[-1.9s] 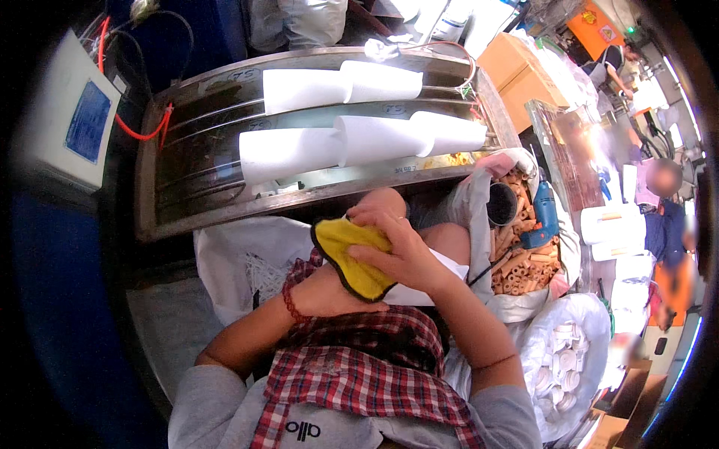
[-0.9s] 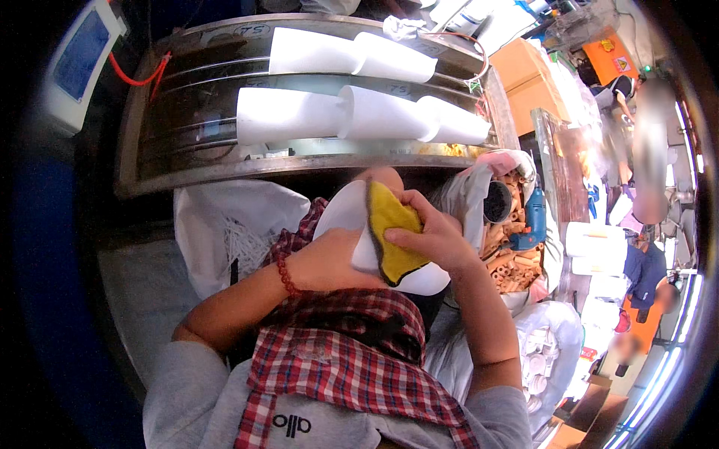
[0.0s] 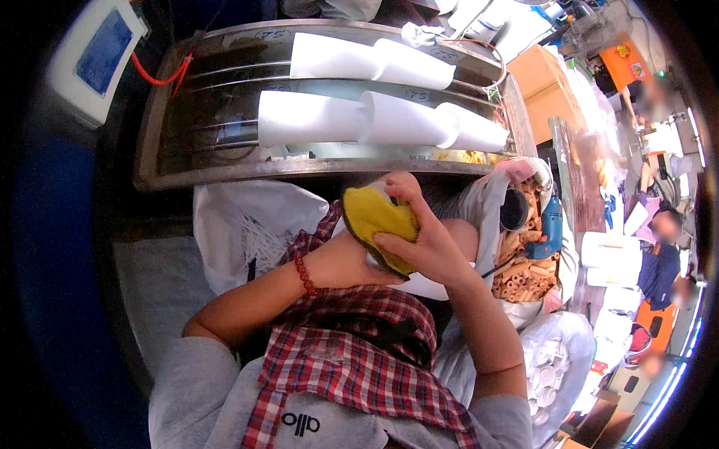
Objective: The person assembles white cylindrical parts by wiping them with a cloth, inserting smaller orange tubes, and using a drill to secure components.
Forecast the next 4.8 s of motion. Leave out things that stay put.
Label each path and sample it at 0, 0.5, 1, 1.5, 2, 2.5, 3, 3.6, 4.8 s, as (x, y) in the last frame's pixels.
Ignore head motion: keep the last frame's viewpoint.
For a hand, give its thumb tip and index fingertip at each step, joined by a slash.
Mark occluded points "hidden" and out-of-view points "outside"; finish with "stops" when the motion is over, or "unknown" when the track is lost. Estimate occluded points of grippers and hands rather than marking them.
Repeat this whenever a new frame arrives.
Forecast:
yellow and grey cloth: (377, 224) (374, 222) (437, 227) (351, 224) (368, 209) (448, 216) (459, 252) (464, 253) (534, 286)
white plastic jug: (404, 264) (408, 266) (403, 249) (415, 258) (412, 255) (366, 224) (234, 58) (244, 60) (254, 59)
left hand: (394, 283)/(405, 223) (388, 289)/(396, 233) (386, 292)/(395, 242) (366, 275)/(366, 226) (364, 261)/(357, 212) (300, 178)/(303, 175) (174, 69)/(184, 67) (204, 57)/(207, 59) (403, 38)/(411, 21)
right hand: (383, 241)/(391, 194) (389, 217)/(392, 184) (449, 220)/(439, 200) (363, 248)/(373, 203) (347, 232)/(356, 193) (468, 213)/(457, 206) (473, 240)/(468, 238) (468, 231)/(475, 228) (415, 203)/(419, 188)

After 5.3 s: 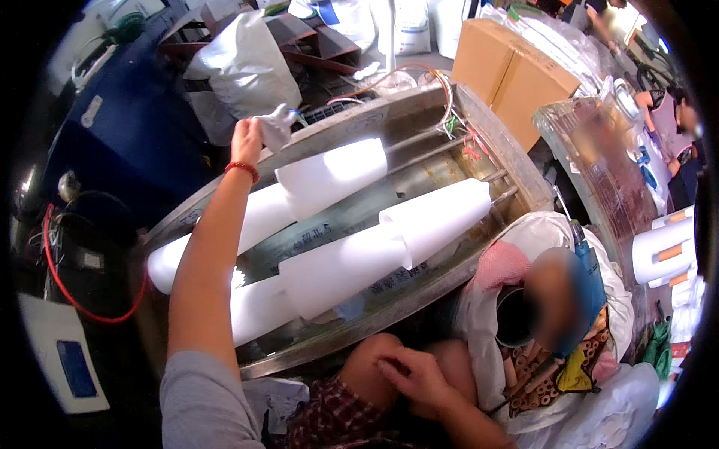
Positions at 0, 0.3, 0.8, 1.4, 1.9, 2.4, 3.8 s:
crumpled white rag: (275, 127) (168, 228) (200, 361) (232, 347) (239, 349) (239, 354) (236, 356)
left hand: (249, 123)/(251, 124) (138, 211)/(154, 208) (190, 344)/(192, 341) (228, 332)/(218, 328) (233, 338)/(229, 332) (234, 338)/(225, 330) (226, 344)/(229, 336)
right hand: (381, 369)/(380, 357) (387, 351)/(384, 344) (394, 347)/(389, 340) (275, 343)/(266, 326) (257, 329)/(242, 293) stops

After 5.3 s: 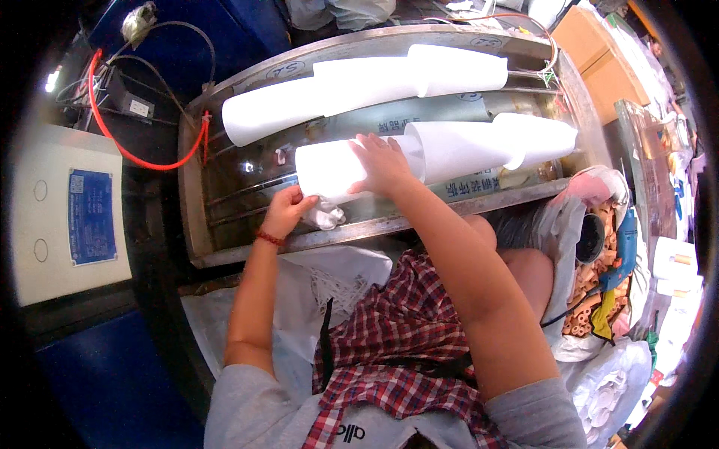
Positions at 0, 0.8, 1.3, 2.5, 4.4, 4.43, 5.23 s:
crumpled white rag: (325, 216) (240, 199) (234, 155) (227, 151) (364, 240) (364, 240) hidden
left hand: (315, 199)/(317, 196) (223, 183)/(228, 175) (222, 137)/(219, 137) (210, 129)/(218, 141) (334, 224)/(347, 216) (334, 227)/(346, 217) (264, 240)/(284, 229)
right hand: (354, 192)/(354, 142) (353, 190)/(355, 140) (355, 190)/(357, 140) (350, 193)/(354, 142) (356, 251)/(350, 227) (354, 253)/(346, 230) (351, 270)/(345, 253)

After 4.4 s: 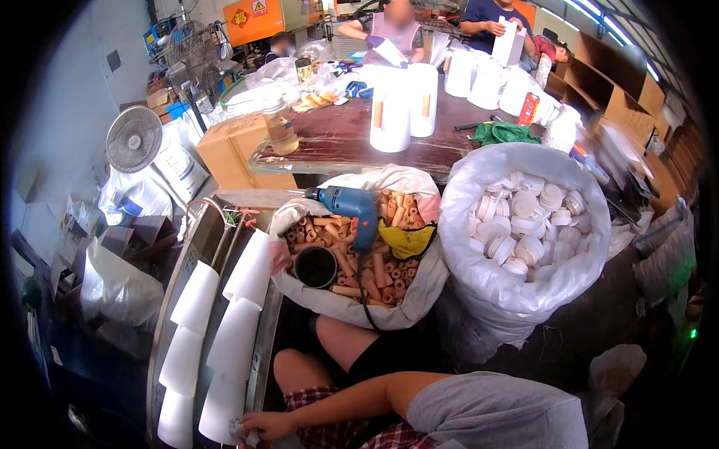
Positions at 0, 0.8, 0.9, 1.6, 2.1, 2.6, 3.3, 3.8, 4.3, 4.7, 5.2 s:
crumpled white rag: (240, 431) hidden hidden outside outside (141, 392) (151, 372) stops
left hand: (236, 439)/(242, 429) outside outside outside outside (140, 397)/(140, 397) (153, 378)/(149, 379) outside outside outside outside
right hand: (263, 438)/(245, 434) (280, 445)/(271, 441) (280, 443)/(271, 439) (277, 437)/(271, 435) (277, 436)/(274, 435) (281, 438)/(277, 436) (277, 443)/(277, 445) (273, 438)/(276, 439) (262, 431)/(272, 437) (280, 442)/(284, 441) (280, 445)/(282, 444)

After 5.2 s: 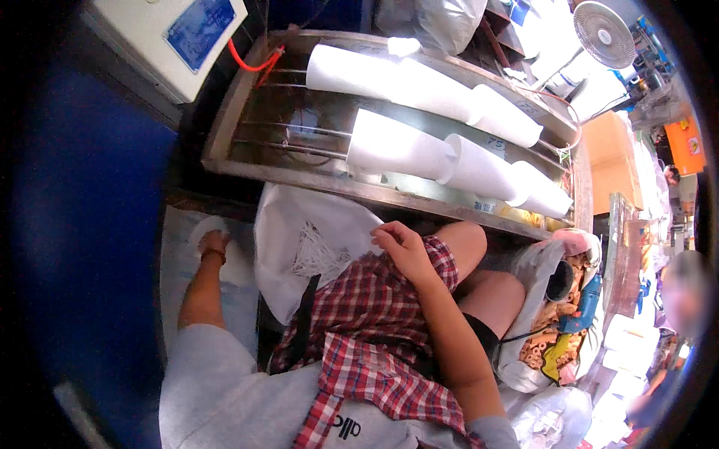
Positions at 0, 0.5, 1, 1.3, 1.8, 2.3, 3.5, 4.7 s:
yellow and grey cloth: (557, 357) (557, 357) (557, 357) (557, 357) (557, 357) (557, 357) (562, 341) (492, 284)
white plastic jug: (209, 237) (211, 236) (354, 267) (347, 269) (354, 256) (386, 235) (502, 308) (495, 340)
left hand: (223, 242)/(212, 237) (169, 249)/(188, 242) (280, 211)/(300, 224) (282, 221)/(304, 231) (267, 207)/(310, 212) (286, 220)/(329, 203) (456, 247)/(458, 241) (495, 239)/(497, 231)
right hand: (376, 235)/(373, 233) (364, 263)/(372, 235) (353, 291)/(373, 253) (337, 296)/(347, 254) (388, 277)/(413, 236) (433, 269)/(460, 232) (555, 336)/(572, 332) (482, 262)/(500, 227)

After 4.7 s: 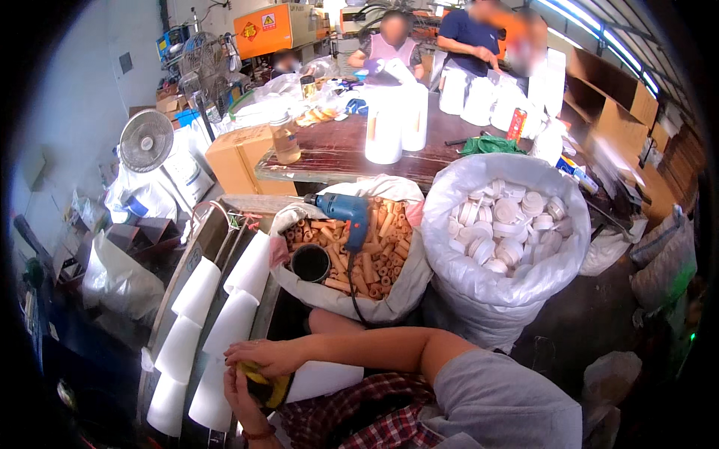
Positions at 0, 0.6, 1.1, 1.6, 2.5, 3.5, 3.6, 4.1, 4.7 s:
yellow and grey cloth: (264, 382) (266, 386) (263, 389) (264, 387) (273, 387) (278, 393) (276, 391) (269, 388) (265, 391)
left hand: (235, 372)/(239, 362) (238, 386)/(239, 367) (229, 395)/(236, 369) (232, 395)/(238, 370) (259, 386)/(243, 368) (258, 403)/(244, 370) (258, 404)/(243, 372) (258, 407)/(246, 375) (250, 406)/(243, 375)
right hand: (261, 376)/(230, 365) (258, 384)/(231, 371) (262, 384)/(232, 368) (265, 383)/(232, 366) stops

